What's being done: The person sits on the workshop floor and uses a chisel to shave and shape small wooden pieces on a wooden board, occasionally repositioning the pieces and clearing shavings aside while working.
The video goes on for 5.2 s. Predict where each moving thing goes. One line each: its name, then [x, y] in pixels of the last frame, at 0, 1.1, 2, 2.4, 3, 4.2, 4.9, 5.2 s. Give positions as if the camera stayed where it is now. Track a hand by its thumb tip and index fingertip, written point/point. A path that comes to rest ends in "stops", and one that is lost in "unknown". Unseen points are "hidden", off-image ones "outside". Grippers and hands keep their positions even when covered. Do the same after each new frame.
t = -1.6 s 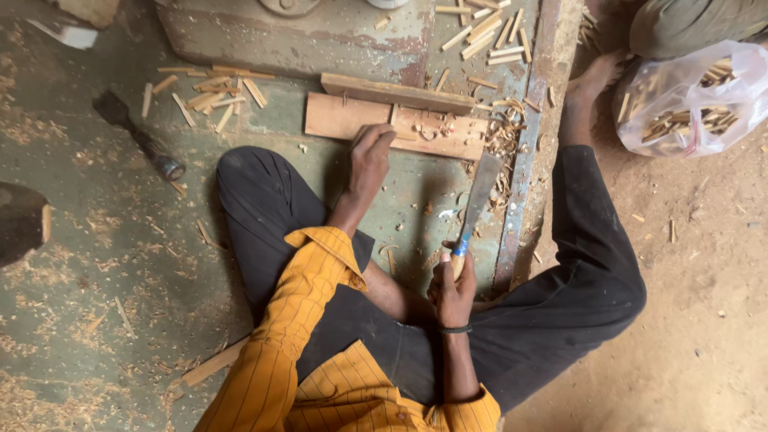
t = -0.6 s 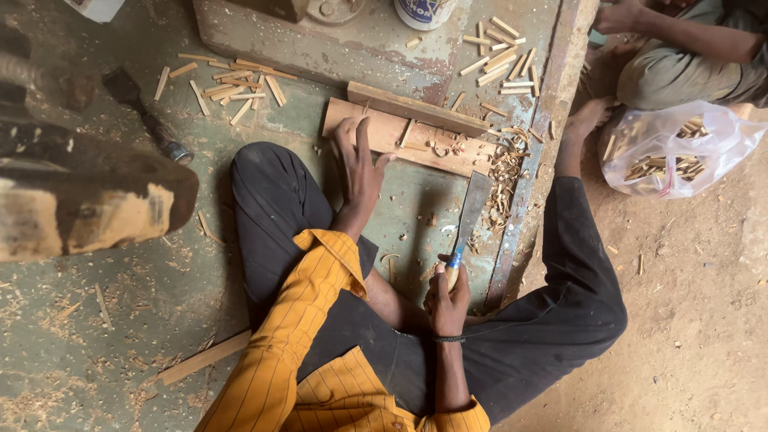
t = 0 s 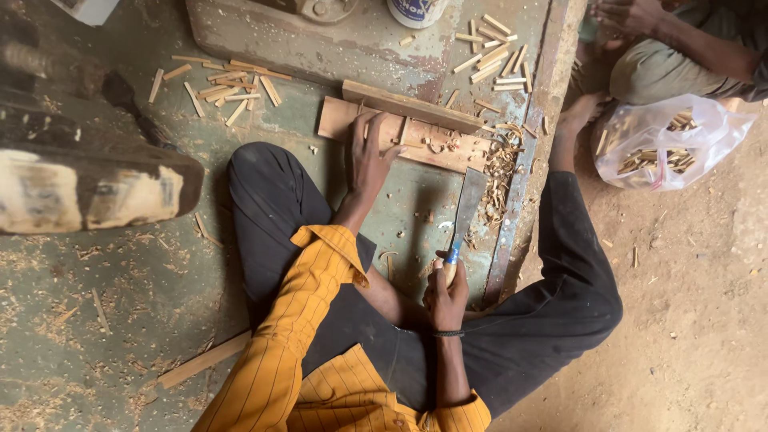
wide chisel with blue and wood handle: [461, 228] [437, 226] [408, 205] [405, 203] [406, 178] [459, 231] [404, 204] [403, 203]
left hand: [405, 150]/[385, 113] [407, 151]/[410, 132] [390, 196]/[416, 178] [390, 192]/[415, 174] [400, 176]/[418, 146] [409, 152]/[416, 136] [394, 193]/[414, 175] [392, 199]/[413, 174]
right hand: [438, 262]/[437, 256] [423, 261]/[448, 231] [402, 239]/[418, 208] [399, 238]/[416, 208] [394, 208]/[412, 177] [441, 265]/[461, 241] [397, 239]/[412, 205] [395, 239]/[411, 207]

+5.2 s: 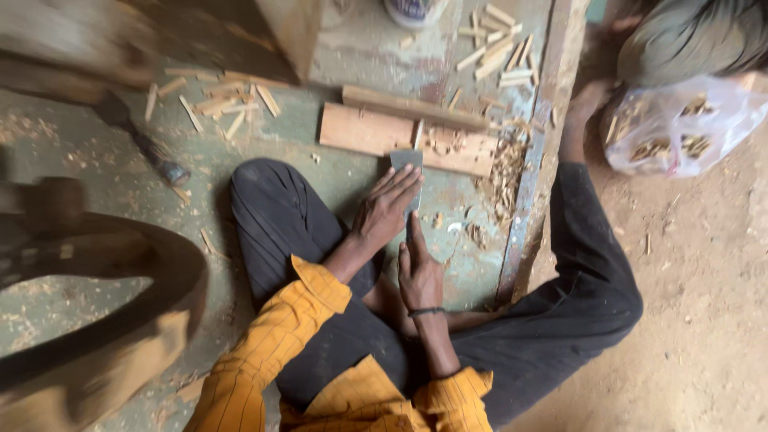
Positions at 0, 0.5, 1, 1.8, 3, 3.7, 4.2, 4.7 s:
wide chisel with blue and wood handle: [410, 209] [408, 204] [408, 197] [457, 224] [481, 239] [411, 209] [415, 184] [410, 208]
left hand: [399, 204]/[419, 178] [399, 197]/[420, 173] [398, 179]/[422, 159] [386, 170]/[392, 144] [415, 154]/[411, 139] [395, 209]/[421, 190] [404, 177]/[425, 161] [398, 200]/[419, 183]
right hand: [404, 246]/[419, 213] [400, 241]/[416, 209] [399, 229]/[416, 197] [442, 262]/[445, 240] [457, 273]/[476, 253] [403, 243]/[418, 210] [407, 219]/[422, 191] [401, 240]/[417, 209]

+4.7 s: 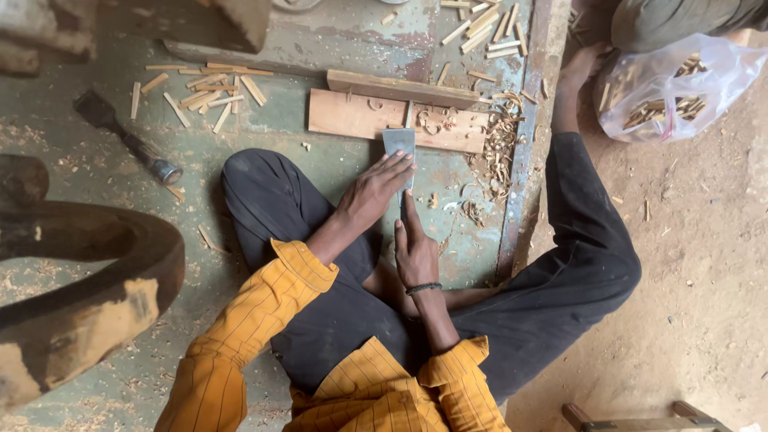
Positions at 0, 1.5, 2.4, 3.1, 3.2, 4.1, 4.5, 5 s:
wide chisel with blue and wood handle: [404, 190] [401, 162] [505, 215] [514, 224] [514, 219] [600, 231] [581, 221] [581, 220]
small wooden stick: [409, 115] hidden [420, 151] [324, 133] [255, 100] [205, 86] stops
left hand: [392, 183]/[412, 164] [382, 144]/[404, 122] [407, 160]/[403, 155] [330, 132]/[328, 129] [259, 98]/[261, 99] [360, 109]/[365, 94] [386, 117]/[395, 98] [393, 154]/[392, 124]
right hand: [397, 222]/[411, 189] [395, 191]/[413, 157] [464, 250]/[466, 253] [475, 257]/[476, 257] [473, 253]/[473, 254] [551, 261]/[549, 260] [538, 253]/[538, 252] [537, 250]/[537, 249]

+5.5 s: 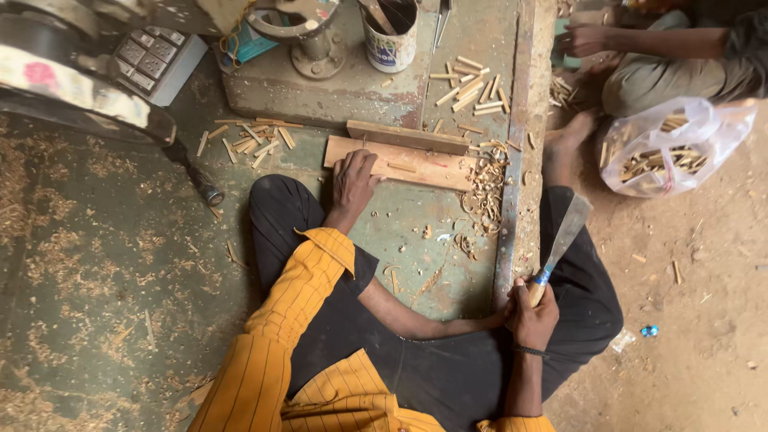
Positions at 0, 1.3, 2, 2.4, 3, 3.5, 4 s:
flat pinkish wooden board: [400, 164] [400, 164] [387, 182] [382, 183] [382, 183] [382, 183] [389, 161]
left hand: [384, 180]/[375, 156] [349, 175]/[338, 132] [320, 181]/[335, 149] [421, 161]/[415, 144] [376, 142]/[375, 116] [369, 148]/[373, 141] [383, 177]/[380, 153]

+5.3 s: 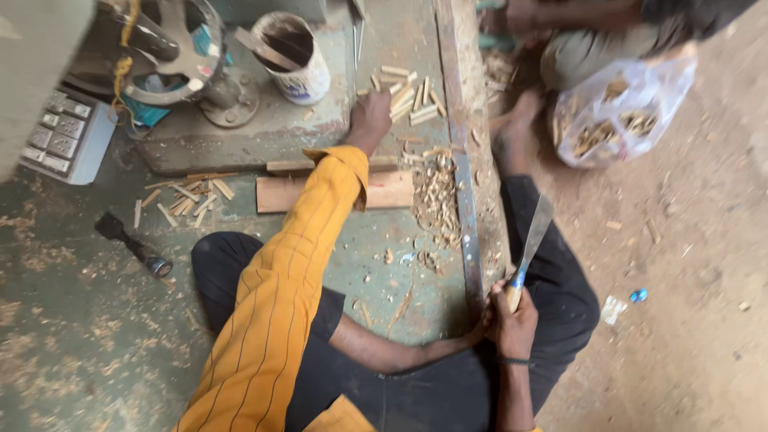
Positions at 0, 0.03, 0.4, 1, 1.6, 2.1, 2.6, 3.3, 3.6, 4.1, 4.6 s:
wide chisel with blue and wood handle: [530, 251] [530, 251] [528, 253] [525, 250] [521, 249] [520, 251] [518, 248] [521, 250] [519, 251] [423, 263] [432, 263]
small wooden stick: [391, 91] [391, 92] [344, 153] [337, 180] [330, 188] [346, 183] [346, 189] [354, 186] stops
left hand: [384, 107]/[387, 100] [384, 106]/[386, 99] [354, 159]/[345, 166] [345, 195]/[343, 190] [338, 197]/[325, 176] [352, 183]/[341, 175] [340, 207]/[344, 193] [357, 203]/[351, 187] [358, 206]/[344, 185] [364, 204]/[337, 174] [365, 201]/[337, 171]
right hand: [496, 288]/[498, 287] [496, 288]/[498, 287] [497, 286]/[498, 284] [493, 285]/[497, 284] [492, 284]/[494, 282] [490, 285]/[494, 283] [489, 286]/[492, 283] [491, 284]/[495, 282] [489, 289]/[492, 279] [406, 307]/[412, 293] [413, 305]/[418, 293]

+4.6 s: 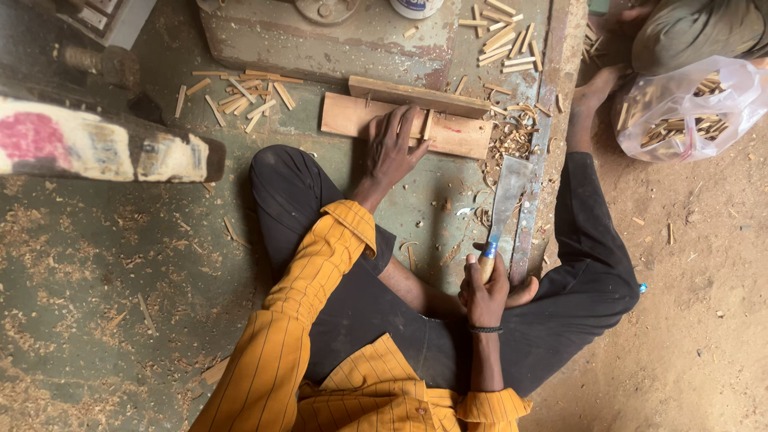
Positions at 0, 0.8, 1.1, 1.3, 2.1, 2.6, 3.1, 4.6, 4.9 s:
wide chisel with blue and wood handle: [499, 221] [419, 199] [420, 197] [419, 193] [426, 199] [425, 195] [424, 169] [510, 232] [508, 233]
left hand: [431, 143]/[414, 105] [405, 188]/[432, 170] [404, 186]/[430, 168] [407, 179]/[432, 163] [415, 200]/[436, 170] [415, 192]/[437, 165] [415, 160]/[437, 135] [423, 144]/[425, 129] [423, 137]/[420, 131]
right hand: [472, 258]/[475, 247] [413, 233]/[429, 199] [416, 233]/[430, 204] [413, 222]/[429, 192] [420, 230]/[435, 202] [419, 224]/[433, 195] [416, 191]/[432, 163] [490, 265]/[508, 243] [489, 264]/[506, 242]

